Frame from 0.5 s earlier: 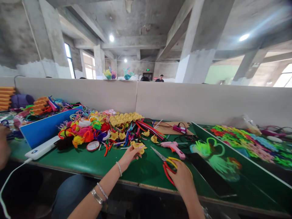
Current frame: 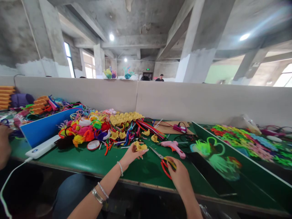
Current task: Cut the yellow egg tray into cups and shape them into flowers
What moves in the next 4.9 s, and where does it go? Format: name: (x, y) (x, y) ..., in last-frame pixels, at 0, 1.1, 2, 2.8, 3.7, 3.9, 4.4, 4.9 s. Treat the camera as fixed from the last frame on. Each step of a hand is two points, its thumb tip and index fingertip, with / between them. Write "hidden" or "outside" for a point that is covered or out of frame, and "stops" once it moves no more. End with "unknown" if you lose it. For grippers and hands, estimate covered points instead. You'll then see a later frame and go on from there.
yellow egg tray cup: (141, 147) (149, 163) (149, 167) (149, 165) (149, 162) stops
left hand: (147, 150)/(143, 144) (151, 173)/(151, 167) (150, 160)/(147, 165) (150, 157)/(148, 164) (149, 157)/(146, 162) (150, 157)/(147, 162) (150, 158)/(147, 162) (150, 156)/(145, 159)
right hand: (168, 162)/(167, 157) (154, 162)/(152, 168) (151, 163)/(150, 169) (154, 163)/(151, 164) (153, 160)/(151, 161) (153, 160)/(150, 161) (154, 164)/(151, 162) (154, 162)/(150, 161)

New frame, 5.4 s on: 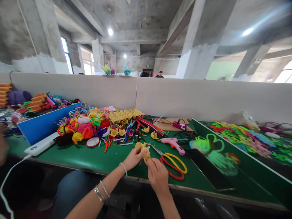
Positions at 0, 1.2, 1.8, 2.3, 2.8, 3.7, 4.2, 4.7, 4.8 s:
yellow egg tray cup: (146, 154) (149, 153) (148, 156) (148, 158) (147, 158) (146, 156) (147, 164) (143, 151) (142, 150)
left hand: (148, 149)/(144, 154) (147, 148)/(146, 150) (149, 151)/(147, 154) (149, 152)/(146, 156) (148, 153)/(147, 158) (148, 151)/(147, 154) (152, 159)/(147, 162) (143, 143)/(143, 153) (142, 142)/(144, 152)
right hand: (150, 163)/(146, 162) (188, 194)/(184, 192) (154, 157)/(152, 155) (156, 157)/(151, 158) (154, 157)/(150, 157) (153, 155)/(148, 154) (150, 155)/(146, 156) (147, 153)/(147, 153) (146, 153)/(146, 155)

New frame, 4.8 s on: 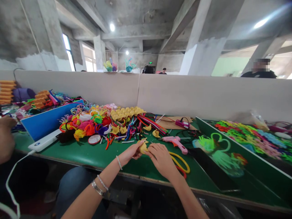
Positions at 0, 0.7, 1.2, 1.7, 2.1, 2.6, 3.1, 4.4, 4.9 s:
yellow egg tray cup: (143, 148) (143, 152) (142, 154) (141, 156) (139, 157) (140, 159) (140, 155) (140, 143) (142, 148)
left hand: (143, 141)/(145, 150) (146, 144)/(142, 153) (148, 147)/(143, 153) (147, 148)/(140, 154) (145, 151)/(139, 155) (145, 150)/(139, 157) (143, 145)/(139, 153) (137, 136)/(147, 142) (141, 141)/(143, 147)
right hand: (147, 152)/(147, 153) (148, 153)/(150, 155) (147, 156)/(148, 159) (144, 159)/(146, 159) (143, 161)/(146, 160) (145, 161)/(147, 161) (143, 153)/(145, 157) (195, 211)/(194, 213) (143, 150)/(143, 143)

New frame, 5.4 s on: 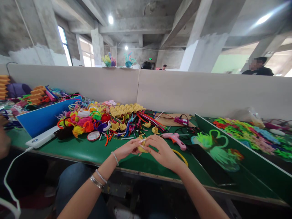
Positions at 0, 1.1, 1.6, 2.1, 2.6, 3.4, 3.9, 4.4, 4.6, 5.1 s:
red and yellow handled scissors: (167, 152) (167, 152) (167, 152) (167, 152) (167, 152) (165, 151) (167, 153) (171, 145) (173, 141) (156, 152)
yellow egg tray cup: (142, 147) (142, 148) (141, 147) (141, 148) (141, 147) (140, 140) (141, 141) (140, 138) (139, 138) (137, 137)
left hand: (143, 141)/(143, 145) (143, 142)/(143, 146) (142, 142)/(144, 146) (142, 142)/(145, 146) (143, 142)/(145, 146) (139, 132)/(147, 137) (140, 134)/(146, 139) (144, 138)/(144, 137) (146, 142)/(142, 135) (143, 140)/(136, 133)
right hand: (144, 148)/(145, 150) (142, 148)/(144, 152) (145, 152)/(146, 152) (147, 153)/(145, 152) (147, 153)/(144, 153) (172, 163)/(173, 155) (173, 167)/(173, 158) unknown

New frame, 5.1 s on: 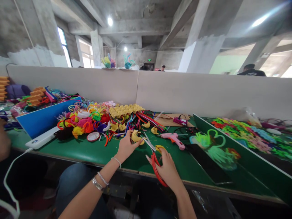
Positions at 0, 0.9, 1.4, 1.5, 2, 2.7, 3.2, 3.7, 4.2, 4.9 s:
red and yellow handled scissors: (155, 151) (152, 152) (151, 153) (151, 153) (149, 155) (149, 156) (149, 157) (150, 155) (161, 148) (156, 149)
yellow egg tray cup: (136, 137) (140, 141) (140, 142) (140, 142) (139, 142) (139, 143) (140, 143) (140, 143) (135, 135) (137, 138)
left hand: (142, 140)/(135, 133) (141, 146)/(140, 137) (142, 147)/(140, 139) (142, 147)/(140, 138) (142, 147)/(140, 138) (143, 148)/(141, 138) (144, 148)/(141, 139) (146, 148)/(142, 140) (139, 140)/(141, 136) (134, 143)/(141, 133)
right hand: (151, 157)/(156, 148) (148, 158)/(153, 149) (150, 160)/(152, 151) (150, 160)/(151, 151) (147, 160)/(150, 154) (147, 160)/(151, 158) (148, 161)/(152, 163) (149, 160)/(153, 158) (156, 153)/(162, 155) (154, 156)/(158, 153)

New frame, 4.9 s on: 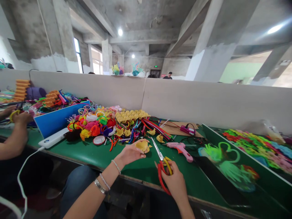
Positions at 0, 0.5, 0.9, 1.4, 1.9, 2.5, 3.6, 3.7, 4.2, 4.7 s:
red and yellow handled scissors: (162, 159) (164, 159) (168, 161) (163, 162) (159, 162) (158, 162) (158, 164) (158, 164) (159, 165) (161, 164)
yellow egg tray cup: (143, 146) (143, 143) (141, 142) (143, 145) (142, 145) (143, 148) (142, 148) (142, 148) (143, 149) (148, 144)
left hand: (140, 152)/(147, 141) (142, 143)/(145, 139) (146, 145)/(142, 140) (151, 150)/(146, 143) (149, 152)/(143, 143) (149, 155)/(143, 147) (147, 156)/(144, 147) (146, 156)/(143, 147) (148, 158)/(144, 147) (145, 144)/(150, 148)
right hand: (159, 166)/(164, 164) (160, 166)/(165, 166) (162, 167)/(168, 166) (160, 170)/(166, 163) (157, 170)/(163, 164) (155, 170)/(161, 162) (158, 172)/(162, 166) (158, 172)/(161, 166) (159, 172)/(162, 166) (160, 171)/(163, 169)

